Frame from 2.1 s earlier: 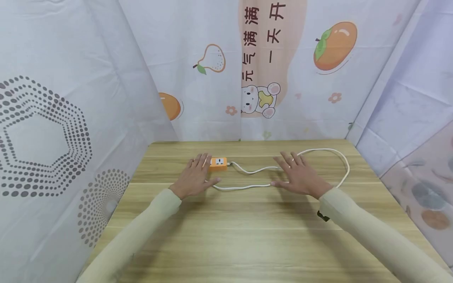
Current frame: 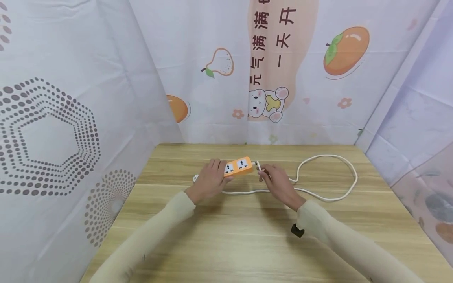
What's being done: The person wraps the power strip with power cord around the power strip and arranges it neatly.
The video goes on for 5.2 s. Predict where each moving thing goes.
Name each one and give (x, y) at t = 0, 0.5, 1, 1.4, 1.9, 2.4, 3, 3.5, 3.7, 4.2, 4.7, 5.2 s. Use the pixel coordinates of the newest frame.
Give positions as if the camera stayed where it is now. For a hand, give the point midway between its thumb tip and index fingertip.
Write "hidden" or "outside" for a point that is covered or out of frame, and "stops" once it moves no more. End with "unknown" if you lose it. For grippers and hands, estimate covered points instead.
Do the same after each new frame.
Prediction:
orange power strip with white cord: (231, 168) (234, 176) (230, 184) (236, 203) (238, 197) (233, 181) (231, 180) (230, 187) (235, 203) (235, 196) (231, 184) (228, 184)
left hand: (228, 172) (231, 177) (228, 185) (227, 205) (234, 201) (228, 185) (227, 180) (228, 187) (226, 204) (230, 198) (229, 182) (227, 181)
right hand: (257, 173) (252, 180) (251, 189) (253, 198) (253, 188) (251, 181) (256, 188) (259, 185) (257, 184) (251, 183) (249, 182) (252, 186)

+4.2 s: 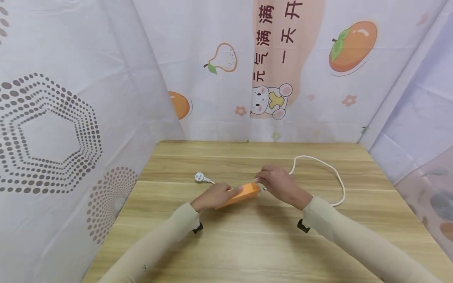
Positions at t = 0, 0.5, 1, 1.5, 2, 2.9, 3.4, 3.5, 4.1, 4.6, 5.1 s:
orange power strip with white cord: (238, 195) (234, 183) (231, 182) (237, 202) (240, 200) (239, 185) (235, 178) (235, 177) (237, 181) (239, 194) (241, 211)
left hand: (233, 197) (232, 180) (230, 179) (229, 206) (239, 206) (237, 191) (233, 184) (233, 183) (236, 182) (240, 195) (242, 218)
right hand: (254, 182) (252, 181) (255, 185) (258, 199) (258, 191) (255, 180) (257, 185) (257, 186) (256, 191) (260, 197) (260, 204)

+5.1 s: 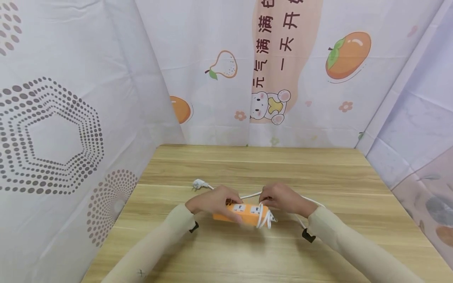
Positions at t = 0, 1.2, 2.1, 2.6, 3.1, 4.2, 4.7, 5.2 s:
orange power strip with white cord: (240, 213) (239, 191) (236, 177) (242, 188) (243, 203) (241, 195) (235, 183) (225, 165)
left hand: (241, 220) (236, 196) (236, 180) (242, 190) (242, 209) (237, 202) (230, 187) (221, 173)
right hand: (259, 207) (256, 190) (260, 191) (259, 194) (263, 199) (258, 189) (257, 188) (260, 197)

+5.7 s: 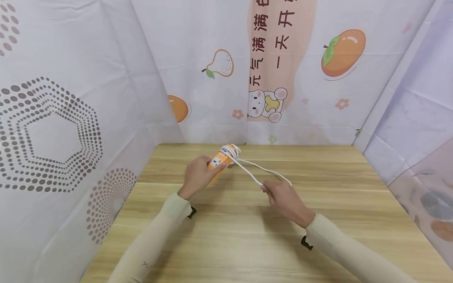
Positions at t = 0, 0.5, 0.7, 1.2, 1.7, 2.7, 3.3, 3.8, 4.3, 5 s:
orange power strip with white cord: (218, 163) (232, 172) (237, 185) (243, 215) (245, 205) (233, 180) (234, 181) (238, 187) (242, 210) (245, 213)
left hand: (218, 170) (233, 175) (239, 189) (239, 223) (238, 214) (230, 189) (234, 186) (239, 190) (242, 218) (237, 221)
right hand: (262, 192) (263, 192) (262, 193) (257, 200) (257, 197) (257, 190) (255, 194) (254, 200) stops

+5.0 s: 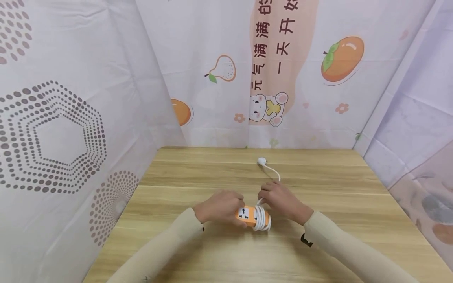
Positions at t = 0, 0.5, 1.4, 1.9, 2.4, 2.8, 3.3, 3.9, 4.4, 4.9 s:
orange power strip with white cord: (246, 215) (243, 201) (238, 182) (236, 177) (239, 182) (241, 190) (246, 215) (253, 212) (251, 200) (247, 194)
left hand: (239, 223) (239, 209) (236, 189) (236, 183) (240, 186) (241, 193) (240, 223) (246, 216) (246, 205) (244, 202)
right hand: (259, 204) (259, 193) (259, 188) (259, 190) (259, 196) (259, 200) (259, 207) (263, 199) (256, 195) (253, 200)

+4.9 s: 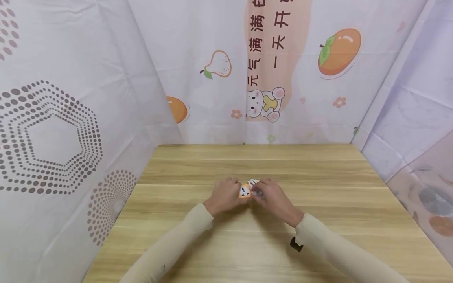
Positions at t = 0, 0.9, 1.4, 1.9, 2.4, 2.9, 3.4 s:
left hand: (242, 198) (241, 196) (239, 196) (235, 199) (236, 188) stops
right hand: (251, 196) (244, 201) (244, 205) (245, 202) (250, 193) (252, 191) (253, 195)

